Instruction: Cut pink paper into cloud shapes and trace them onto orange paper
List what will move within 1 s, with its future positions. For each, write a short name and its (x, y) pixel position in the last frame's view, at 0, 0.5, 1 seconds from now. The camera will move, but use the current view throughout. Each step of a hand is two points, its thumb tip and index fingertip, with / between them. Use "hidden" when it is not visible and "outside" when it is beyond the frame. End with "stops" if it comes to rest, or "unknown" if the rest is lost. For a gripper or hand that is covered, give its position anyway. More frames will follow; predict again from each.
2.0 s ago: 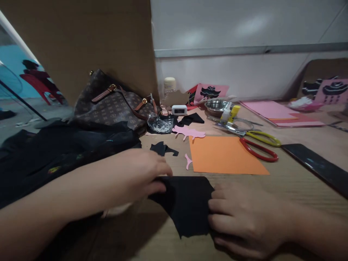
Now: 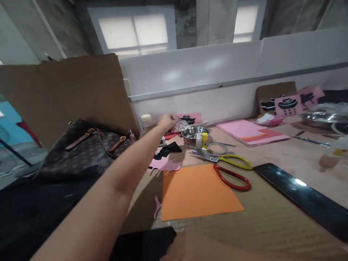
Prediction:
large black fabric piece: (146, 245) (139, 260) (143, 258)
small clear plastic bag: (181, 126) (172, 160) (172, 160)
left hand: (179, 122)/(177, 121) (146, 154)/(146, 153) (137, 169)/(138, 164)

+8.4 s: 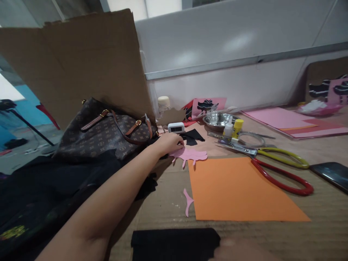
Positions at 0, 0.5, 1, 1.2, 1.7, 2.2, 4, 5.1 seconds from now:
large black fabric piece: hidden (175, 247) (174, 244) (189, 244) stops
scissors with red and yellow handles: (258, 155) (258, 155) (258, 155) (258, 155) (257, 155) (251, 155) (273, 163) (336, 207)

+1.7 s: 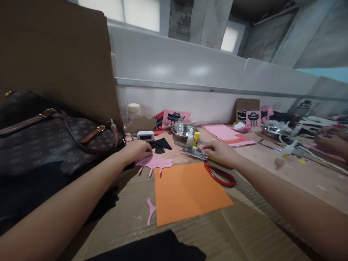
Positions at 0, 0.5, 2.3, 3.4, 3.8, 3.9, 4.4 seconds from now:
large black fabric piece: (150, 249) (150, 249) (150, 249) (150, 249) (132, 260) (131, 260) outside
scissors with red and yellow handles: (208, 159) (204, 160) (216, 166) (238, 190) stops
left hand: (152, 153)/(150, 154) (151, 154)/(150, 151) (151, 153)/(151, 154) (152, 154)/(150, 151) (155, 171)/(156, 160) (156, 176)/(159, 163) (154, 161)/(155, 163)
right hand: (203, 150)/(202, 154) (192, 155)/(195, 155) (219, 166)/(213, 162) (212, 242)/(194, 198) outside/(146, 260) outside/(148, 260) outside

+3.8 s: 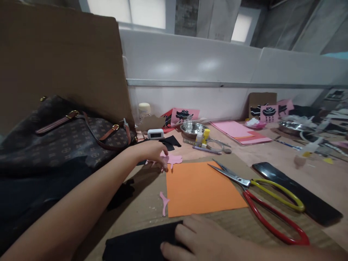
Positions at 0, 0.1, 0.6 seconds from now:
left hand: (166, 166)/(167, 156) (167, 171)/(169, 159) (165, 157)/(166, 160)

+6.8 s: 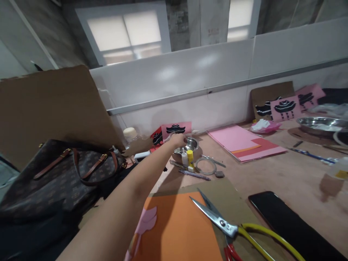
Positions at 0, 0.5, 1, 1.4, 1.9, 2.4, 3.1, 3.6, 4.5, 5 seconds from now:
small thin needle tube: hidden (149, 150) (133, 188) (139, 168) (148, 178) (147, 177) (147, 177) (145, 179) (141, 184) (141, 183)
left hand: (190, 141)/(189, 138) (149, 145)/(149, 145) (131, 182)/(132, 182) (137, 170)/(141, 169) (142, 177)/(146, 176) (144, 178)/(148, 177) (144, 178)/(147, 176) (144, 178)/(145, 178) (136, 182)/(141, 183) (138, 183)/(141, 183)

